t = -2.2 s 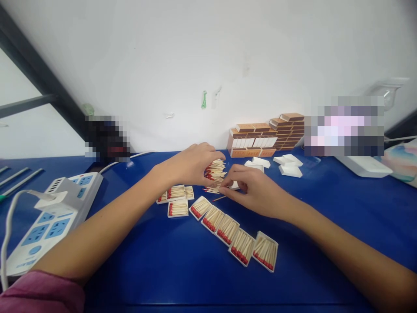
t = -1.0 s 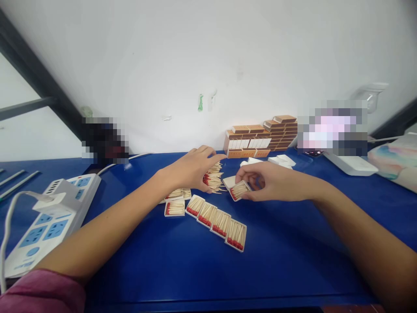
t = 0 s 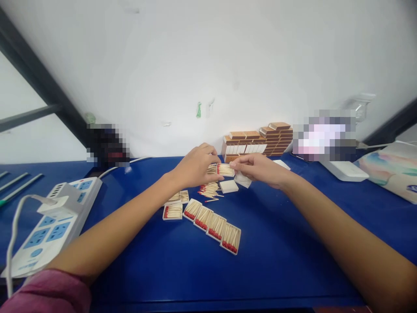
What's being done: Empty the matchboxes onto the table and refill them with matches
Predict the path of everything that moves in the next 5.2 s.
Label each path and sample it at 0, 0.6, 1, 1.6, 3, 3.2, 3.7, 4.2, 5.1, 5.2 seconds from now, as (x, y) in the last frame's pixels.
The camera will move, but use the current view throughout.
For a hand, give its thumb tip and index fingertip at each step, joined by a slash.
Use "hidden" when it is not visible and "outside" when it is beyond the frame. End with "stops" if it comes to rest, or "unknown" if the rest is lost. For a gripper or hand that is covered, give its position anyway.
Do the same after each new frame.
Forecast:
white matchbox tray: (226, 170) (225, 161) (227, 162) (235, 155) hidden hidden hidden hidden hidden hidden
empty white matchbox tray: (229, 186) (229, 186) (229, 186) (229, 186) (229, 186) (226, 183) (253, 167) (268, 161) hidden hidden
bunch of empty white trays: (243, 179) (243, 179) (243, 179) (243, 179) (243, 179) (243, 179) (243, 179) (243, 179) (294, 184) (297, 184)
left hand: (223, 178)/(220, 167) (224, 174)/(222, 158) (224, 163)/(220, 151) (182, 159)/(180, 157) (185, 172)/(186, 169) (184, 173)/(186, 169) (185, 172)/(188, 169) (190, 176)/(194, 172) (193, 178)/(194, 179) (195, 180)/(196, 181)
right hand: (228, 165)/(234, 175) (228, 163)/(230, 166) (232, 163)/(229, 164) (242, 157)/(241, 159) (239, 178)/(240, 174) (228, 185)/(236, 183) (259, 166)/(263, 169) (267, 156)/(262, 159) (279, 178)/(276, 181) (282, 179)/(279, 182)

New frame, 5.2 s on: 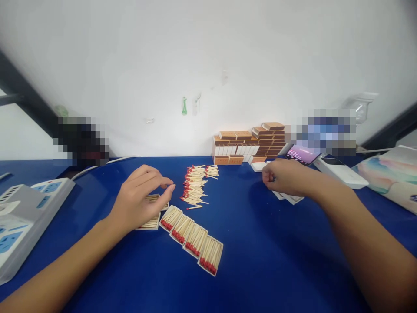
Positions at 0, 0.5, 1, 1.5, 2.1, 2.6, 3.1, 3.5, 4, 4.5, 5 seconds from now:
white matchbox tray: (196, 241) (196, 241) (196, 241) (196, 241) (196, 241) (196, 241) (196, 241) (199, 237) (200, 235) (201, 236) (203, 233)
bunch of empty white trays: (287, 195) (295, 193) stops
left hand: (172, 186)/(173, 188) (176, 193)/(176, 192) (176, 194)/(176, 193) (187, 246)/(192, 194) (186, 248)/(192, 197) (184, 256)/(195, 204) (192, 260)/(198, 217) (194, 254)/(194, 223) (193, 258)/(197, 218) (192, 260)/(196, 216) (189, 260)/(196, 215)
right hand: (274, 185)/(271, 188) (262, 178)/(260, 179) (256, 167)/(262, 170) (310, 149)/(329, 154) (334, 137)/(342, 146) (341, 133)/(344, 141) (228, 186)/(237, 187) (213, 274)/(201, 245) (211, 246)/(205, 251) (215, 246)/(214, 250) (211, 240)/(221, 241)

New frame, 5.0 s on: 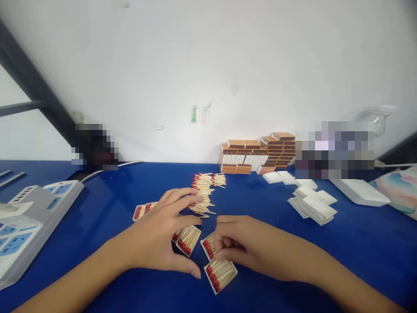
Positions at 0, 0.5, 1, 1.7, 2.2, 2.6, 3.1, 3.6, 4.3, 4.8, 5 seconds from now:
white matchbox tray: (210, 246) (237, 201) (246, 196) (263, 210) (248, 194) (245, 192) (228, 177) (228, 177) (227, 175) (229, 171) (226, 167)
white matchbox tray: (221, 273) (242, 218) (244, 209) (261, 224) stops
left hand: (195, 275)/(204, 226) (198, 275)/(202, 223) (199, 267)/(202, 221) (201, 269)/(202, 222) (200, 267)/(202, 221) (201, 263)/(203, 217) (221, 189)/(219, 165) (225, 184)/(222, 176) (222, 183)/(223, 169) (223, 186)/(224, 163) (221, 186)/(224, 163)
right hand: (220, 255)/(230, 257) (240, 205)/(249, 211) (244, 200)/(253, 206) (260, 206)/(260, 202) (247, 186)/(251, 192) (245, 198)/(252, 193) (227, 183)/(231, 179) (229, 185)/(231, 176) (229, 171)/(234, 179) (231, 168)/(233, 173) (227, 169)/(229, 173)

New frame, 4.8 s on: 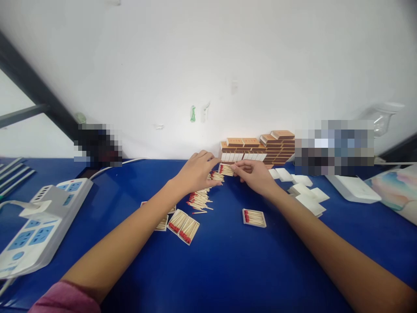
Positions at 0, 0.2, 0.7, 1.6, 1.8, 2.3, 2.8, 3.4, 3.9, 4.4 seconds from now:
white matchbox tray: (227, 170) (224, 166) (221, 170) (232, 169) (231, 169) (276, 167) (281, 184) stops
left hand: (221, 183)/(222, 161) (219, 183)/(223, 161) (218, 182)/(222, 162) (219, 183)/(223, 163) (219, 185)/(223, 163) (223, 188)/(224, 169) (254, 239)/(243, 211) (245, 228)/(236, 214) (262, 240)/(242, 210) (254, 226)/(243, 209)
right hand: (229, 167)/(232, 170) (225, 168)/(227, 171) (225, 174)/(224, 171) (244, 174)/(239, 171) (243, 175)/(239, 172) (287, 166)/(293, 172) (340, 169)/(348, 173) (328, 166)/(334, 165) (327, 166)/(336, 166) (335, 159)/(343, 162)

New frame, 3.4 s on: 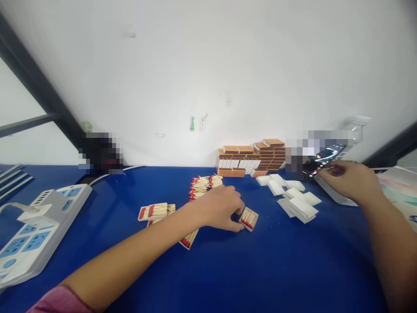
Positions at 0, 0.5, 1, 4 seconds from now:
left hand: (244, 231)/(234, 218) (261, 241)/(240, 213) (252, 228)/(241, 213) (244, 222)/(236, 214)
right hand: (318, 171)/(323, 170) (317, 171)/(326, 171) (323, 165)/(331, 167) (302, 175)/(320, 172)

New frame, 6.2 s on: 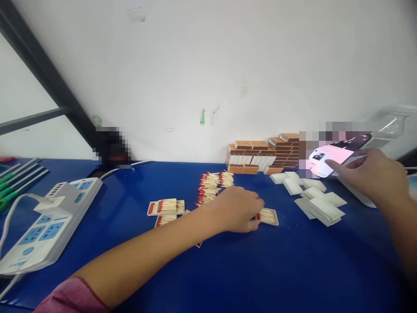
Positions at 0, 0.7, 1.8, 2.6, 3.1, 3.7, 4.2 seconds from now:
white matchbox tray: (267, 217) (268, 216) (268, 216) (268, 216) (268, 217) (229, 188) (230, 186)
left hand: (259, 221)/(251, 213) (259, 221)/(251, 213) (260, 221)/(251, 213) (259, 221)/(251, 213) (260, 222)/(252, 213) (224, 197)/(223, 185) (224, 193)/(226, 177)
right hand: (325, 162)/(349, 159) (331, 162)/(349, 158) (344, 156)/(356, 153) (338, 160)/(355, 156) (351, 153)/(361, 152) (241, 184)/(244, 193) (233, 181)/(234, 187)

